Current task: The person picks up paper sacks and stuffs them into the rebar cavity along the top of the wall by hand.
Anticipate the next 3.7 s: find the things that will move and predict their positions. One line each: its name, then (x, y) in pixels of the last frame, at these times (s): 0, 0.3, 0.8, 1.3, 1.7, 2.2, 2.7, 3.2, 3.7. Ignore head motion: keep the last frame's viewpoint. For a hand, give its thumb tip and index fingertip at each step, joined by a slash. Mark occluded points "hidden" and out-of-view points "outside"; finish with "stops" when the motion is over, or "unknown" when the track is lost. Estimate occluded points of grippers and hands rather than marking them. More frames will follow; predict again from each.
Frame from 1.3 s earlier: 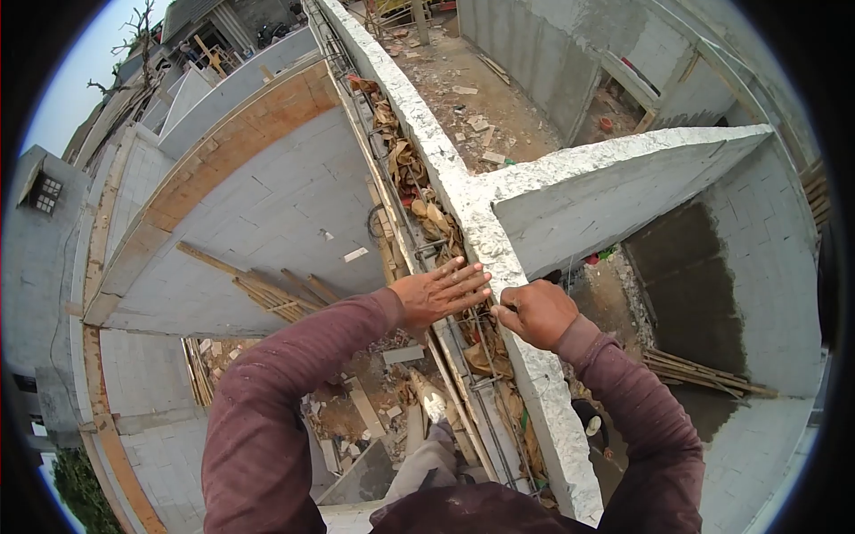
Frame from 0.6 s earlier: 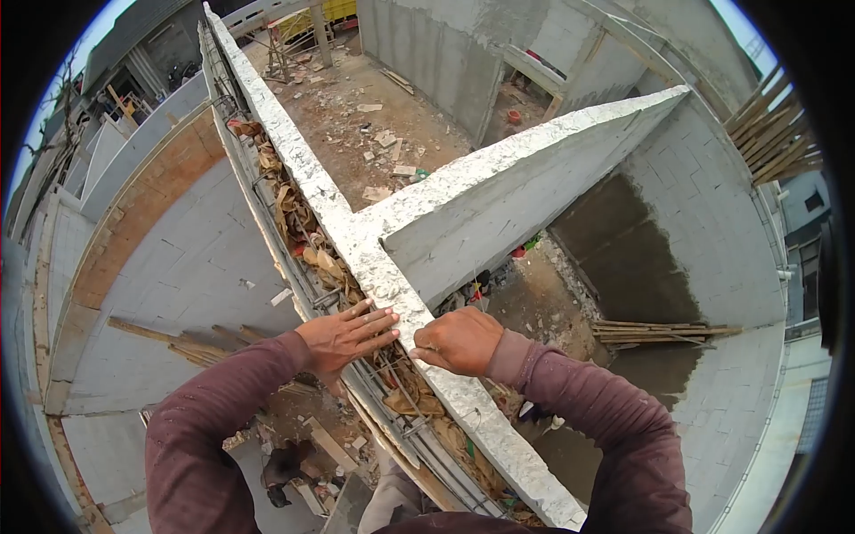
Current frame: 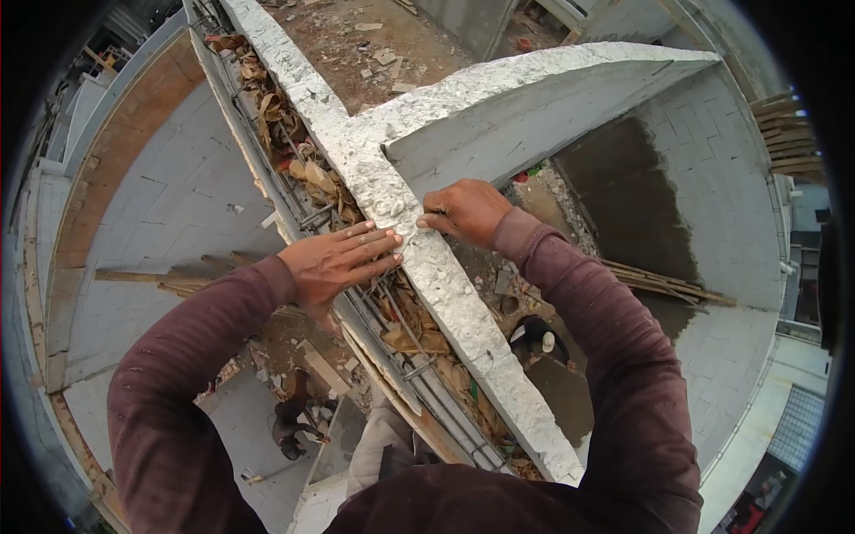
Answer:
left hand: (331, 333)/(402, 256) (334, 337)/(401, 254) (330, 340)/(394, 254) (333, 337)/(395, 256) (337, 335)/(393, 256) (312, 370)/(271, 337) (343, 474)/(331, 469) (334, 457)/(326, 452) (335, 453)/(327, 449)
right hand: (423, 223)/(443, 219) (433, 246)/(451, 253) (402, 225)/(409, 219) (403, 253)/(405, 247) (427, 250)/(436, 243) (422, 226)/(441, 217) (405, 224)/(411, 219) (413, 261)/(424, 260) (430, 255)/(439, 248)

